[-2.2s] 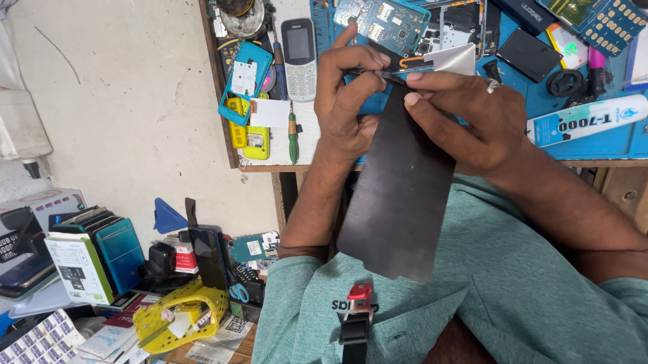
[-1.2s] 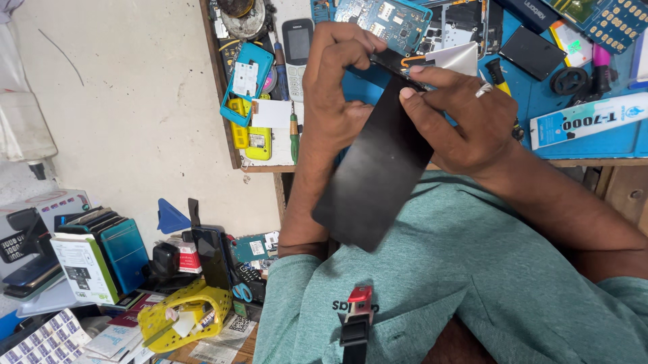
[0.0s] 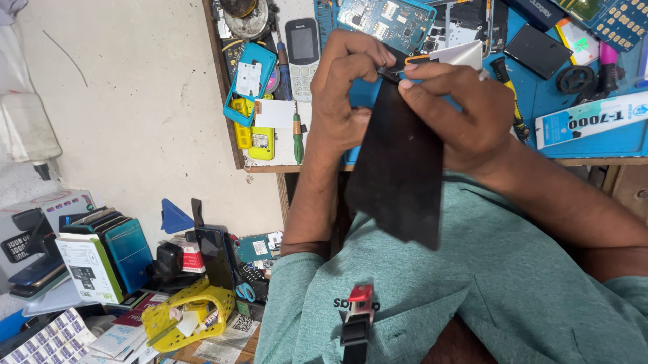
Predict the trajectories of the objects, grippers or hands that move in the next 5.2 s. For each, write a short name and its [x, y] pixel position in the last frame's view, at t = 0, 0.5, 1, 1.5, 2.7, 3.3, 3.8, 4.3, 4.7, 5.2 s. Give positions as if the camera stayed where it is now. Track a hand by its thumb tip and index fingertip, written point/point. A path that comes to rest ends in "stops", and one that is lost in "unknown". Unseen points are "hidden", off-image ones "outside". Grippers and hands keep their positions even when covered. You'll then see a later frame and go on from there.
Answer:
thin black plastic sheet: [400, 167] [461, 126] [440, 130] [562, 73] [483, 155] [542, 119] [565, 142] [592, 137] [537, 194] [421, 180]
black phone display assembly with silver backing: [397, 73] [399, 71] [395, 66] [403, 76] [410, 73] [419, 72] [425, 78] [429, 80] [429, 81] [417, 74]
left hand: [400, 99]/[373, 75] [421, 95]/[374, 68] [413, 87]/[371, 66] [430, 84]/[373, 57] [438, 88]/[390, 50] [450, 94]/[399, 50] [455, 82]/[411, 58] [453, 81]/[396, 63] [455, 91]/[397, 67] [441, 95]/[401, 62]
right hand: [395, 110]/[406, 86] [414, 83]/[416, 73] [407, 87]/[412, 60] [454, 66]/[455, 53] [441, 85]/[460, 77] [457, 72]/[478, 64] [478, 84]/[491, 75] [496, 90]/[519, 73] [476, 97]/[499, 84] [442, 107]/[442, 95]

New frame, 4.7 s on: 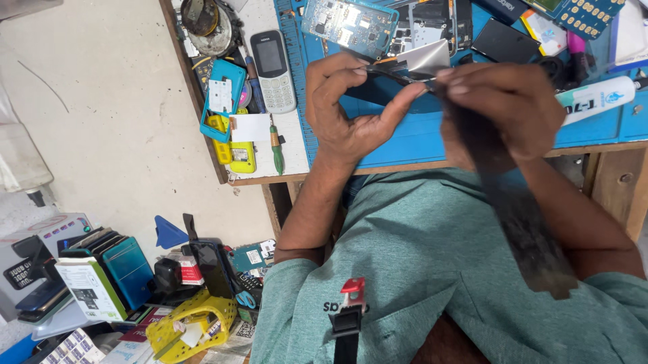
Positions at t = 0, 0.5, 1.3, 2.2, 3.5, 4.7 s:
thin black plastic sheet: [506, 192] [394, 184] [409, 189] [413, 180] [451, 187] [450, 192]
black phone display assembly with silver backing: [395, 85] [382, 78] [382, 82] [383, 80] [388, 87] [393, 84]
left hand: [423, 92]/[361, 73] [408, 98]/[364, 68] [409, 88]/[373, 53] [416, 90]/[376, 50] [415, 93]/[375, 80] [425, 91]/[377, 68]
right hand: [441, 99]/[461, 85] [410, 109]/[407, 99] [404, 117]/[409, 97] [397, 106]/[403, 82] [395, 103]/[400, 83] [412, 113]/[427, 97]

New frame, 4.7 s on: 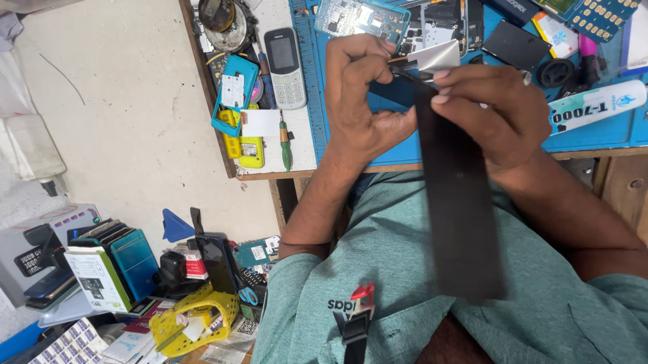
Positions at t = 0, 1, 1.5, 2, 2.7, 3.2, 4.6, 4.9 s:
thin black plastic sheet: [459, 192] [417, 198] [407, 193] [387, 184] [379, 164] [386, 168] [401, 167] [407, 164]
black phone display assembly with silver backing: [403, 85] [400, 84] [401, 82] [397, 79] [394, 74] [395, 71] [398, 76] [400, 71]
left hand: [435, 93]/[388, 69] [439, 103]/[398, 74] [430, 98]/[396, 74] [426, 80]/[389, 63] [420, 79]/[389, 59] [419, 74]/[393, 57] [429, 81]/[395, 47] [429, 84]/[392, 53]
right hand: [422, 113]/[437, 97] [420, 116]/[420, 101] [426, 114]/[420, 106] [421, 104]/[419, 99] [411, 104]/[414, 96] [409, 93]/[410, 87] [414, 92]/[425, 68] [414, 96]/[428, 73]

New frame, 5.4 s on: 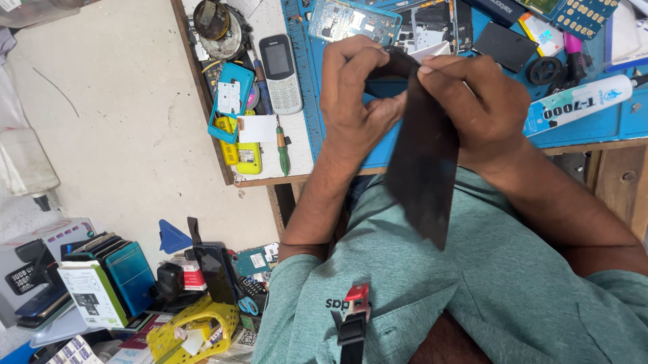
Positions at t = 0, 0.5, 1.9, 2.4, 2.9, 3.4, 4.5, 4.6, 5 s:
thin black plastic sheet: [425, 162] [431, 152] [498, 132] [477, 150] [416, 169] [427, 172] [438, 171] [439, 170] [498, 165]
left hand: [400, 81]/[380, 52] [419, 79]/[379, 52] [426, 92]/[380, 46] [399, 51]/[375, 36] [395, 44]/[388, 45] [388, 58]/[388, 51] [401, 78]/[382, 61] [402, 78]/[383, 61] [406, 83]/[385, 60]
right hand: [403, 100]/[423, 70] [409, 93]/[425, 77] [436, 80]/[445, 82] [432, 82]/[440, 80] [420, 97]/[421, 86] [412, 108]/[420, 83] [404, 105]/[416, 79] [403, 107]/[416, 79] [413, 73]/[426, 65]

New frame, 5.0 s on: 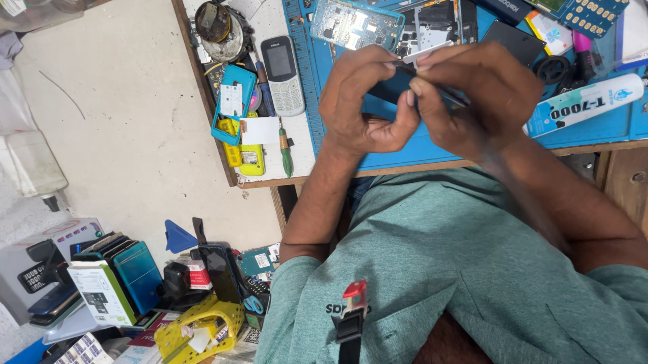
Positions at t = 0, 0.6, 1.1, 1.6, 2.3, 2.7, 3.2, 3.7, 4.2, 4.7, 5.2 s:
thin black plastic sheet: [501, 172] [555, 94] [569, 67] [487, 83] [523, 153] [517, 158] [490, 175] [489, 162] [527, 108] [411, 178] [397, 177]
black phone display assembly with silver backing: [399, 81] [405, 88] [417, 84] [415, 78] [424, 84] [426, 82] [408, 85] [401, 86] [422, 87] [399, 84] [396, 80]
left hand: [408, 88]/[386, 65] [425, 88]/[403, 69] [447, 79]/[412, 56] [458, 78]/[409, 62] [463, 103]/[404, 71] [464, 99]/[409, 54] [433, 72]/[393, 65] [423, 78]/[389, 84] [445, 89]/[416, 65] [416, 91]/[387, 59] [414, 84]/[383, 60]
right hand: [415, 78]/[428, 70] [424, 81]/[432, 67] [428, 67]/[436, 64] [436, 69]/[447, 53] [470, 82]/[471, 70] [474, 83]/[481, 71] [452, 90]/[457, 80] [440, 77]/[446, 66] [457, 84]/[476, 75] [415, 112]/[430, 95] [404, 111]/[418, 93]

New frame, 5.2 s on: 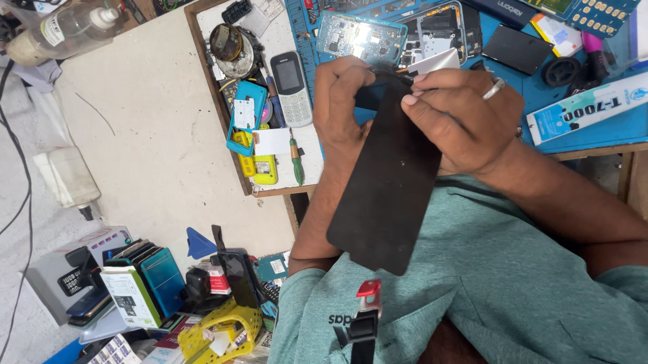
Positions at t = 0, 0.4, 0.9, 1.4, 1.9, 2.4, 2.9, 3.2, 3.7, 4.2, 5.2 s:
thin black plastic sheet: [386, 182] [375, 176] [371, 171] [362, 169] [356, 169] [355, 175] [366, 164] [363, 170] [364, 176] [362, 178] [386, 170]
black phone display assembly with silver backing: [383, 89] [377, 85] [378, 85] [376, 84] [374, 82] [373, 82] [374, 82] [373, 82] [375, 82] [371, 83] [359, 80]
left hand: [402, 91]/[368, 71] [399, 86]/[368, 70] [397, 87]/[367, 71] [394, 91]/[366, 71] [390, 84]/[364, 70] [394, 86]/[365, 72] [398, 89]/[364, 71] [395, 89]/[364, 74] [394, 92]/[358, 78] [389, 90]/[356, 76] [382, 86]/[348, 68]
right hand: [391, 118]/[402, 101] [391, 109]/[397, 96] [397, 103]/[399, 97] [395, 101]/[395, 99] [391, 100]/[391, 96] [387, 97]/[388, 97] [399, 102]/[401, 97] [397, 102]/[402, 98] [395, 109]/[395, 105] [387, 106]/[386, 101] [384, 120]/[390, 98]

